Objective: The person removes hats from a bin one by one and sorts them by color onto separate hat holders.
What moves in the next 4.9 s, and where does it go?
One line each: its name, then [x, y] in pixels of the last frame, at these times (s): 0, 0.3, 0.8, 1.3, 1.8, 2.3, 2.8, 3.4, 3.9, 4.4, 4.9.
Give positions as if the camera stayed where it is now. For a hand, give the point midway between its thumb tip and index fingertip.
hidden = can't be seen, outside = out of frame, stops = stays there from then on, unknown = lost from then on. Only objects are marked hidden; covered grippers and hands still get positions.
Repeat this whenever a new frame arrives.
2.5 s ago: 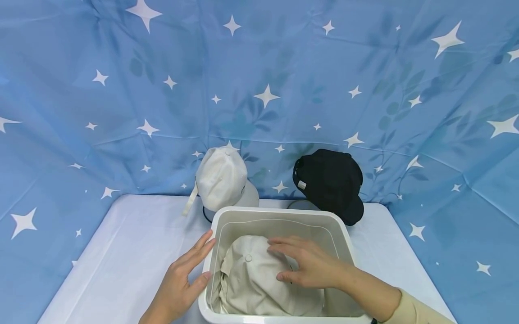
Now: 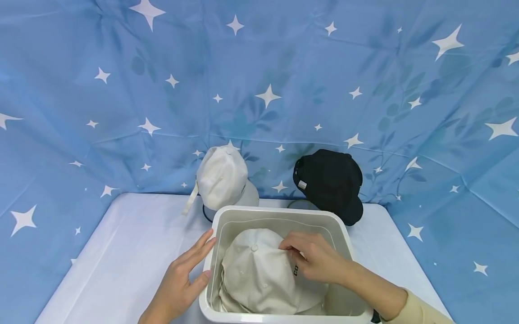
white baseball cap: [268, 273] [272, 270] [279, 266] [283, 262] [286, 256] [291, 248] [290, 231] [279, 209] [274, 189] [265, 175] [253, 158]
right hand: [290, 253] [295, 249] [303, 241] [307, 234] [312, 226] [317, 215] [317, 201] [309, 177] [305, 162] [295, 147] [284, 130]

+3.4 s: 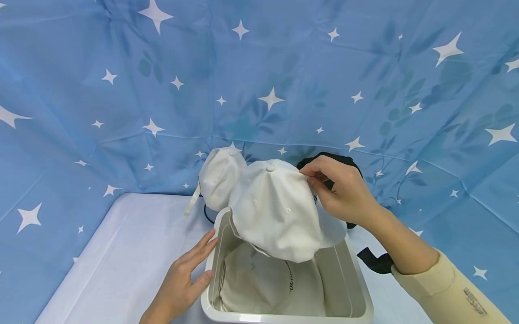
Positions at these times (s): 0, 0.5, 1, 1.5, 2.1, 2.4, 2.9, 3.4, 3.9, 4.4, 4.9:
white baseball cap: [281, 210] [276, 190] [267, 176] [255, 159] [240, 150] [230, 150] [225, 160] [225, 170] [225, 176] stops
right hand: [311, 179] [307, 164] [297, 150] [286, 132] [271, 123] [260, 126] [250, 138] [248, 150] [250, 157] [249, 162] [252, 162]

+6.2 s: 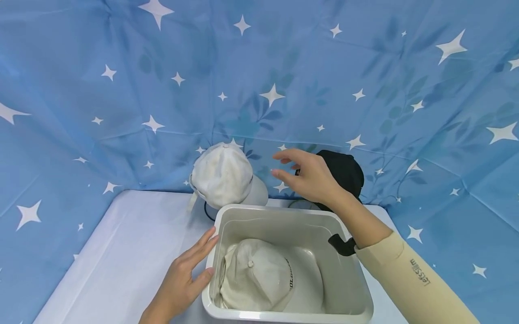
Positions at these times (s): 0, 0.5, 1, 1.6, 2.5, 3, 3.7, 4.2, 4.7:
right hand: [276, 167] [285, 182] [275, 207] [260, 232] [262, 248] [265, 260] [269, 267] [274, 271] [276, 267]

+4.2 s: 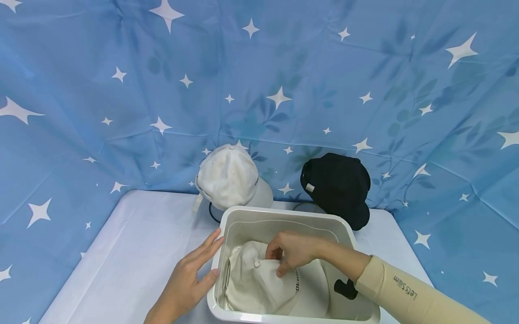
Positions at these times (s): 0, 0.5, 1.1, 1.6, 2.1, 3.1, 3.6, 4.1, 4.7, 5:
white baseball cap: [273, 280] [273, 279] [274, 279] [273, 276] [275, 274] [280, 266] [285, 261] [288, 254] [288, 235] [286, 220]
right hand: [279, 273] [281, 270] [284, 270] [284, 265] [289, 261] [300, 247] [305, 240] [309, 230] [309, 212] [310, 199]

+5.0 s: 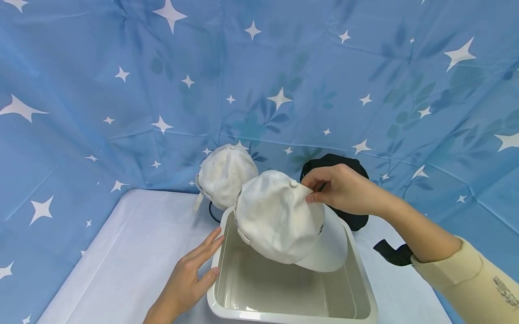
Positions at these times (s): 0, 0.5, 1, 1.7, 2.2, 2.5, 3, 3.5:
white baseball cap: [286, 220] [283, 204] [272, 177] [260, 156] [247, 152] [245, 152] [239, 160] [234, 169]
right hand: [310, 199] [307, 179] [298, 152] [286, 129] [274, 128] [270, 128] [260, 136] [254, 144]

